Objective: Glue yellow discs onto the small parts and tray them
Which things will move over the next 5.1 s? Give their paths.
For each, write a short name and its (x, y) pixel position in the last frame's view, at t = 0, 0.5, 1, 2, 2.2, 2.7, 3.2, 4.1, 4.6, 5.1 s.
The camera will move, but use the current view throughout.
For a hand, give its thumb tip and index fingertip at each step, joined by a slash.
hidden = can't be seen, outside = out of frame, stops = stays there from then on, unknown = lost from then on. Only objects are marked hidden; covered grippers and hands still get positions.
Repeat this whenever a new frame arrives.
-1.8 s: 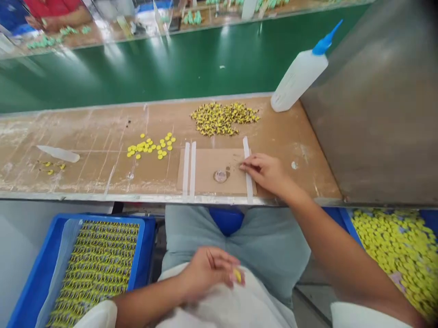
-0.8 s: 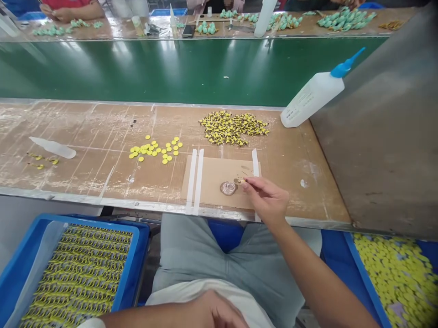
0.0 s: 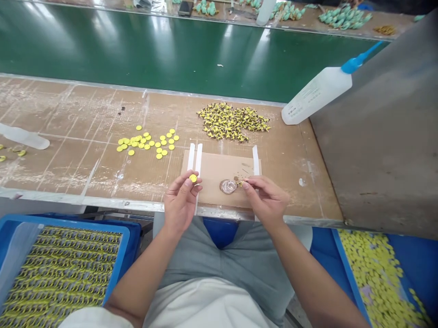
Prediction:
yellow disc: (193, 179) (193, 179) (193, 179) (193, 180) (193, 180) (195, 183) (228, 209) (237, 212) stops
small yellow and black part: (240, 184) (240, 184) (238, 182) (237, 184) (237, 183) (248, 185) (250, 209) (248, 213) (242, 212) (243, 213)
left hand: (192, 179)/(191, 172) (193, 181)/(191, 173) (192, 181)/(191, 174) (192, 182)/(190, 174) (191, 182)/(190, 175) (195, 187)/(193, 177) (226, 212)/(226, 200) (234, 215)/(235, 203) stops
right hand: (244, 183)/(244, 183) (245, 183)/(246, 181) (241, 184)/(241, 183) (243, 185)/(243, 184) (242, 185)/(242, 183) (252, 183)/(254, 182) (257, 205)/(264, 196) (255, 216)/(266, 213) (248, 217)/(259, 214) (248, 214)/(259, 211)

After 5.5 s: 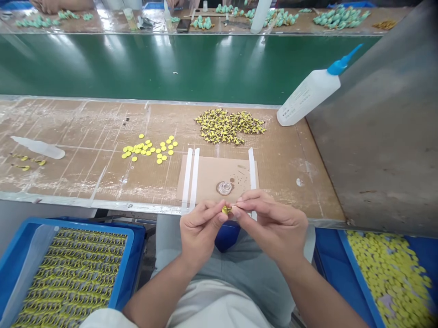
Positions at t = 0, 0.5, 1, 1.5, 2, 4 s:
yellow disc: (225, 210) (232, 239) (237, 263) (234, 260) (231, 255) outside
small yellow and black part: (229, 210) (236, 232) (239, 253) (236, 247) (236, 242) hidden
left hand: (224, 216)/(222, 203) (238, 249)/(232, 233) (244, 281)/(230, 258) (242, 281)/(223, 256) (239, 277)/(222, 249) unknown
right hand: (234, 210)/(239, 208) (240, 234)/(245, 226) (241, 256)/(245, 247) (242, 256)/(242, 236) (241, 258)/(242, 262) unknown

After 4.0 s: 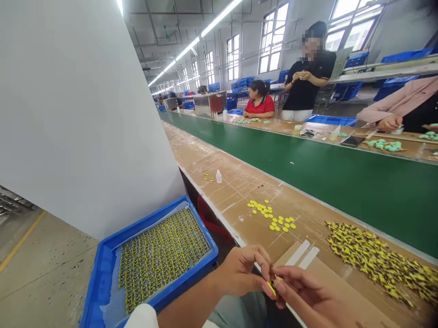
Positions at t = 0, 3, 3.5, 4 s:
left hand: (276, 302)/(260, 279) (120, 280)/(118, 283) (169, 233)/(168, 229) (253, 207)/(257, 202)

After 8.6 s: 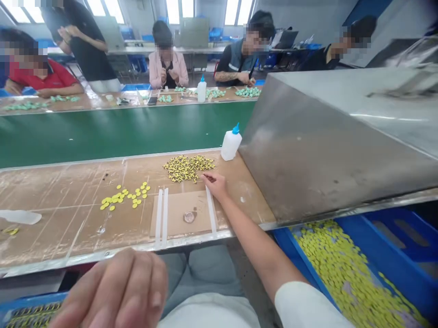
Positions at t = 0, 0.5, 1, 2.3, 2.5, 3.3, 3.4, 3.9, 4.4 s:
yellow disc: hidden hidden hidden (158, 210) (158, 211) (157, 210) (158, 210) (156, 211) (167, 234)
small yellow and black part: (201, 175) (199, 176) hidden (187, 214) (186, 215) (189, 215) (188, 214) (190, 214) (174, 230)
right hand: (201, 173)/(203, 175) (198, 173)/(199, 174) (207, 180)/(207, 178) (191, 214)/(189, 211) (190, 214)/(188, 211) (195, 215)/(190, 212) (194, 215)/(189, 212) (195, 214)/(192, 212) (180, 229)/(178, 223)

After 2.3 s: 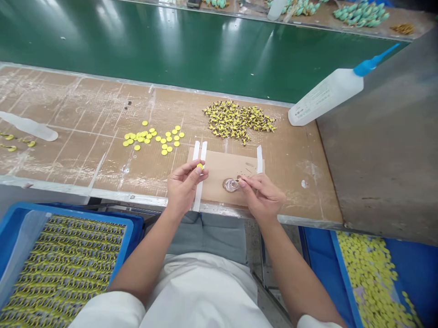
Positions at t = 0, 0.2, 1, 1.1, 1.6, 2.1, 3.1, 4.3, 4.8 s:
yellow disc: (201, 167) (201, 167) (199, 166) (200, 167) (197, 167) (227, 208) (226, 208) (231, 236) (248, 283)
small yellow and black part: (236, 181) (235, 183) (242, 184) (241, 182) (243, 184) (246, 210) (234, 210) (236, 231) (248, 269)
left hand: (201, 169)/(199, 161) (202, 169)/(200, 162) (200, 169)/(199, 162) (201, 168)/(199, 162) (201, 171)/(197, 163) (226, 211)/(223, 197) (227, 214)/(223, 200) (238, 245)/(227, 229) (251, 298)/(234, 231)
right hand: (242, 182)/(241, 179) (241, 182)/(240, 179) (249, 186)/(248, 182) (247, 186)/(246, 182) (249, 185)/(249, 182) (254, 209)/(260, 203) (242, 213)/(247, 211) (243, 230)/(240, 230) (254, 270)/(246, 268)

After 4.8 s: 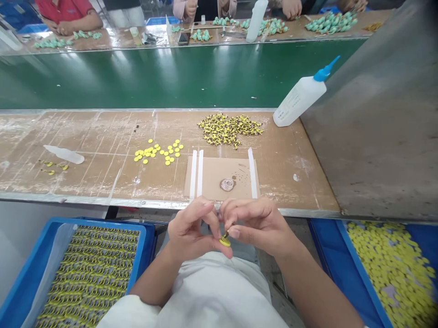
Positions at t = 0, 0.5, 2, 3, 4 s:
yellow disc: (224, 242) (228, 246) (225, 241) (226, 247) (219, 221)
small yellow and black part: (226, 235) (227, 237) (227, 228) (224, 236) (223, 220)
left hand: (233, 260)/(209, 204) (235, 262)/(211, 206) (228, 260)/(200, 188) (230, 266)/(208, 191) (222, 232)/(197, 207)
right hand: (228, 232)/(226, 236) (228, 236)/(228, 238) (234, 239)/(235, 244) (228, 235)/(227, 229) (227, 221)/(233, 219)

